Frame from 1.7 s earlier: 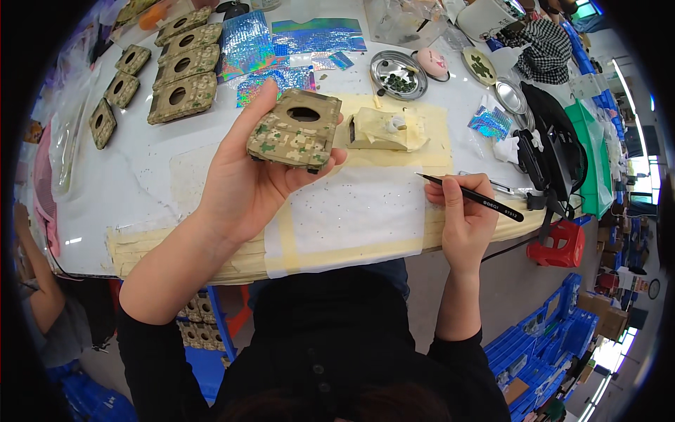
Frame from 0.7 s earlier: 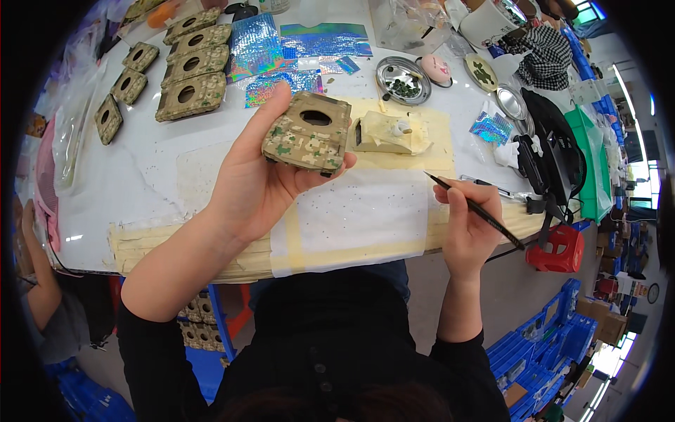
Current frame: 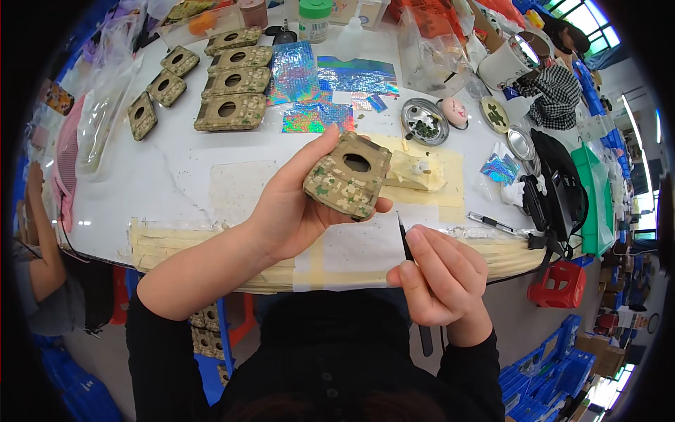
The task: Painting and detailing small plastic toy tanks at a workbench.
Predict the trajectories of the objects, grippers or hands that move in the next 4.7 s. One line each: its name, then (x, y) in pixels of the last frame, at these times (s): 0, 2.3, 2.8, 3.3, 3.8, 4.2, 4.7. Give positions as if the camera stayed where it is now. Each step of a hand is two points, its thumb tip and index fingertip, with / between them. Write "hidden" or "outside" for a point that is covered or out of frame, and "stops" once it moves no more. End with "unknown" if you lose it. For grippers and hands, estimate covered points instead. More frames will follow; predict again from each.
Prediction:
camouflage toy tank hull: (348, 176) (339, 154) hidden hidden hidden (343, 156) (350, 165)
black tweezers: (415, 283) (393, 285) (393, 285) (394, 285) (393, 284) (416, 273) (489, 205)
left hand: (323, 127)/(372, 143) (311, 111)/(366, 126) unknown
right hand: (393, 261)/(414, 268) (366, 267)/(381, 259) unknown

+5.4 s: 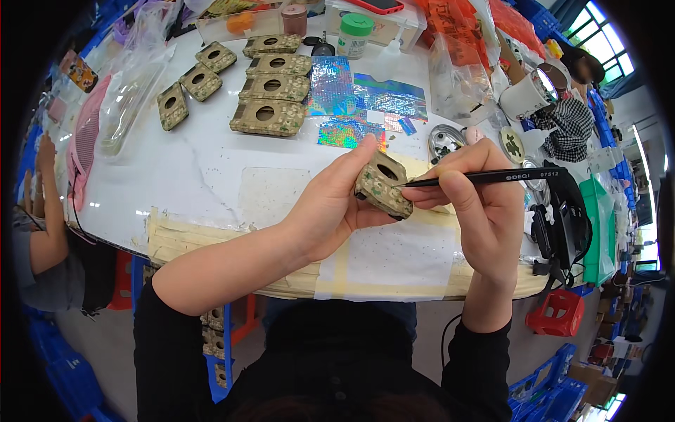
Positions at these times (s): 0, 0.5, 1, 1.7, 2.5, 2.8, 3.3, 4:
right hand: (453, 169)/(443, 175) (440, 177)/(437, 178) (438, 176)/(435, 178) (437, 176)/(437, 180) (439, 176)/(437, 180) (438, 176)/(436, 180) (435, 179)/(436, 179) (434, 183)/(436, 179)

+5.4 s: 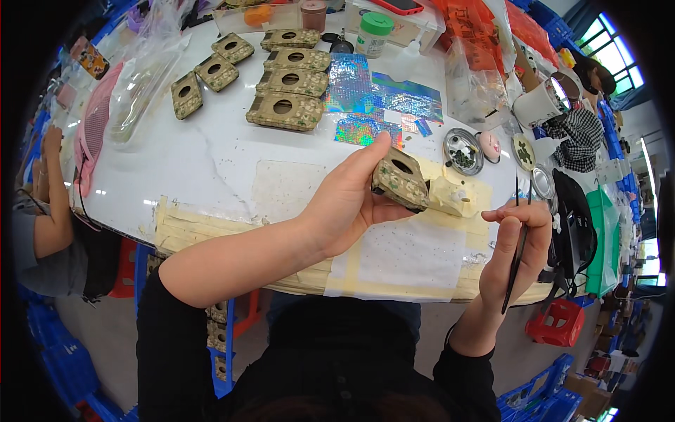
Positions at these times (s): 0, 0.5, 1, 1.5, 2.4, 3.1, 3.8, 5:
camouflage toy tank hull: (401, 179) (397, 177) (410, 179) (408, 181) (398, 183) (400, 188) (399, 187) (387, 173)
black tweezers: (519, 248) (514, 248) (508, 247) (506, 243) (518, 248) (489, 224) (510, 229) (496, 264)
thin glue needle with tan handle: (465, 199) (465, 199) (465, 199) (465, 199) (486, 207) (448, 192) (479, 193) (461, 196)
left hand: (381, 131)/(411, 160) (376, 132)/(406, 159) (392, 138)/(418, 126) (387, 135)/(418, 129) (383, 131)/(406, 151) (385, 136)/(410, 154) (386, 136)/(408, 152) (376, 125)/(400, 152)
right hand: (506, 214)/(505, 217) (501, 214)/(501, 217) (494, 216)/(495, 223) (498, 210)/(493, 206) (493, 209)/(501, 201) (463, 187)/(462, 187) (495, 186)/(490, 187) (474, 259)/(476, 247)

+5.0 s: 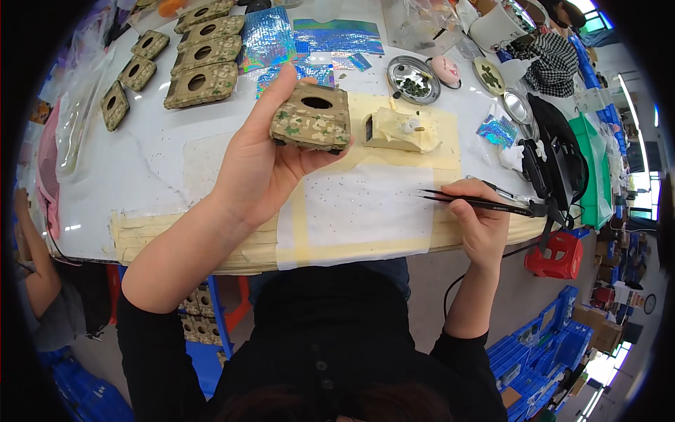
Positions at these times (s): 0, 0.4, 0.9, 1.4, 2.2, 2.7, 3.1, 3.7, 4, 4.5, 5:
camouflage toy tank hull: (311, 117) (310, 117) (311, 118) (313, 118) (313, 119) (313, 121) (317, 123) (328, 128) stops
black tweezers: (476, 202) (471, 196) hidden hidden (467, 203) (447, 259) (418, 276) (460, 134) (455, 135) (454, 141) (452, 143)

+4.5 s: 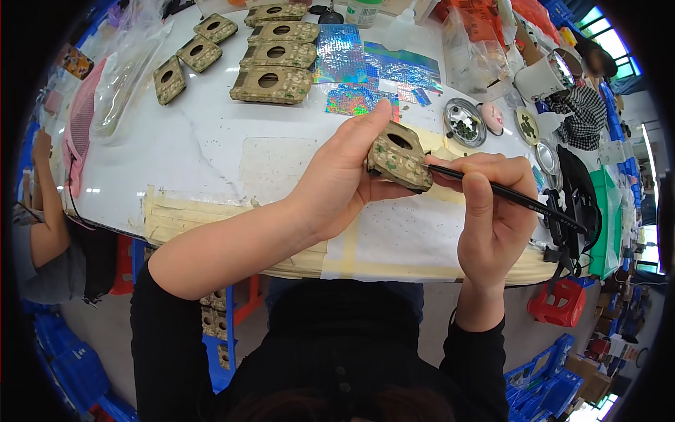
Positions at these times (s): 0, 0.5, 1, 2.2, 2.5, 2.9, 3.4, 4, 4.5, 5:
black tweezers: (506, 192) (505, 193) (504, 195) (501, 198) (501, 198) (500, 198) (501, 201) (500, 203) (507, 191) (524, 168)

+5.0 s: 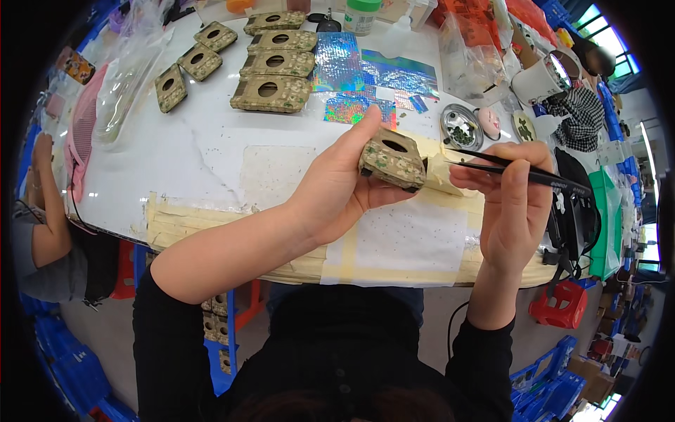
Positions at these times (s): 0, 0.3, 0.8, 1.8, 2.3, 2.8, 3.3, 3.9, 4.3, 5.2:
camouflage toy tank hull: (393, 159) (389, 154) (387, 154) (382, 159) (391, 166) (392, 170) (392, 169) (376, 144) (377, 133) (380, 135)
black tweezers: (517, 172) (526, 195) (529, 224) (520, 234) (497, 207) (489, 208) (513, 210) (485, 205) (469, 245) (451, 230)
thin glue needle with tan handle: hidden hidden (466, 178) (500, 181) (457, 180) (448, 179) (479, 177) (463, 176) stops
left hand: (370, 106)/(400, 133) (362, 102)/(395, 131) (362, 102)/(393, 132) (368, 112)/(397, 132) (380, 118)/(405, 136) (382, 120)/(411, 130) (382, 119)/(410, 132) (361, 97)/(397, 116) (348, 92)/(392, 111) (351, 93)/(396, 112)
right hand: (517, 164)/(496, 154) (519, 181)/(507, 171) (520, 185)/(513, 188) (500, 185)/(511, 182) (467, 174)/(463, 171) (461, 169)/(457, 168) (499, 167)/(488, 168) (473, 174)/(484, 159) (439, 243)/(454, 223) (430, 220)/(422, 218)

